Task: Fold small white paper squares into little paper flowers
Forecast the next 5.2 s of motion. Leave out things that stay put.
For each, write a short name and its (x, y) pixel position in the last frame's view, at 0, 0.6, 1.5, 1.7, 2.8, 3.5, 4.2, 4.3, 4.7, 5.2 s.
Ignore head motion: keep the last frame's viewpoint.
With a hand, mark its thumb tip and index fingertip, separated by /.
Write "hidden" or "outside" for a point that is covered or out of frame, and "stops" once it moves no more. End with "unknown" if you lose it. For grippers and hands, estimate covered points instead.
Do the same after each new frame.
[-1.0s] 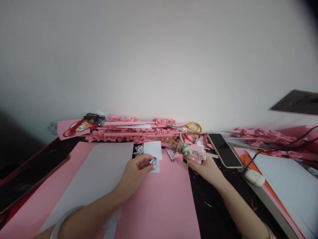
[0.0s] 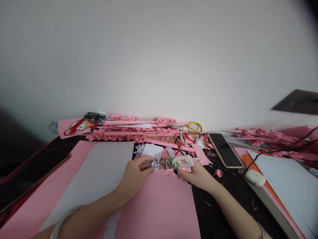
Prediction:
pink hot glue gun: (182, 162) (182, 162) (189, 148) (194, 146) (193, 154) stops
small folded white paper flower: (155, 164) (155, 163) (155, 162) (156, 164) (162, 173) (163, 176) (165, 172) (165, 172) (163, 175) (163, 176)
left hand: (155, 168)/(157, 162) (156, 167)/(156, 162) (157, 166)/(155, 160) (159, 167)/(156, 162) (163, 178)/(161, 167) (165, 181)/(164, 172) (161, 168)/(166, 166) (161, 168)/(166, 167) (165, 175)/(167, 172) (164, 177)/(167, 177)
right hand: (179, 171)/(178, 172) (178, 170)/(179, 173) (191, 155)/(195, 145) (196, 153)/(202, 143) (173, 181)/(167, 171) (171, 181)/(167, 177) (174, 174)/(170, 172) (174, 174)/(170, 172) (172, 177)/(168, 175) (172, 178)/(168, 176)

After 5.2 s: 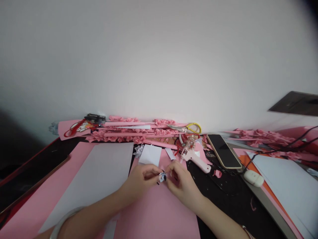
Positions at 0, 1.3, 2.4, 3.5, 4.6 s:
left hand: (163, 177)/(165, 177) (161, 178)/(163, 178) (162, 179)/(162, 175) (157, 165)/(161, 166) (164, 177)/(164, 172)
right hand: (170, 179)/(167, 177) (170, 179)/(166, 177) (171, 178)/(166, 176) (171, 173)/(169, 172) (168, 173)/(166, 172)

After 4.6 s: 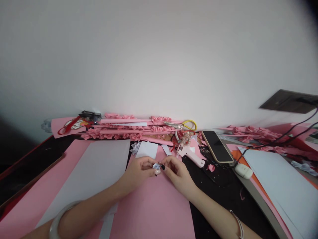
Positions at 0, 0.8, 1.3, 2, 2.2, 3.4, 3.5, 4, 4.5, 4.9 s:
small folded white paper flower: (157, 167) (158, 171) (159, 174) (159, 174) (159, 172) (156, 164) (156, 164) (158, 172) stops
left hand: (160, 171)/(160, 167) (161, 177)/(156, 170) (162, 181)/(157, 174) (162, 181)/(158, 173) (162, 179)/(159, 172) (157, 165)/(159, 162) (157, 165)/(159, 161) (158, 176)/(158, 168) (157, 178)/(158, 172) (158, 177)/(158, 171)
right hand: (164, 167)/(162, 167) (161, 167)/(166, 171) (162, 170)/(167, 173) (162, 169)/(168, 175) (164, 166)/(168, 173) (170, 156)/(169, 164) (170, 156)/(169, 164) (159, 170)/(163, 170) (162, 171)/(168, 174) (161, 169)/(169, 173)

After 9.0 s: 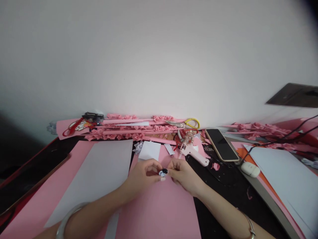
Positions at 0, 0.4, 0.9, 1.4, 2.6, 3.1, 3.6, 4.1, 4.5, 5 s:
right hand: (163, 170)/(171, 173) (166, 165)/(171, 169) (165, 170)/(167, 173) (165, 170)/(170, 175) (164, 172)/(172, 175) (169, 161)/(174, 169) (165, 172)/(170, 177) stops

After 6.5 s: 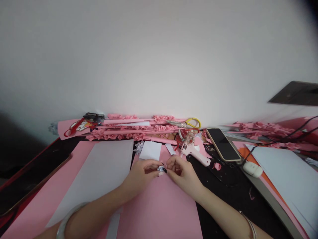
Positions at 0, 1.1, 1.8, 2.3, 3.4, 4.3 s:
left hand: (161, 173)/(164, 166) (159, 174)/(161, 171) (159, 176)/(162, 174) (160, 175)/(163, 173) (160, 176)/(162, 175) (158, 169)/(160, 165)

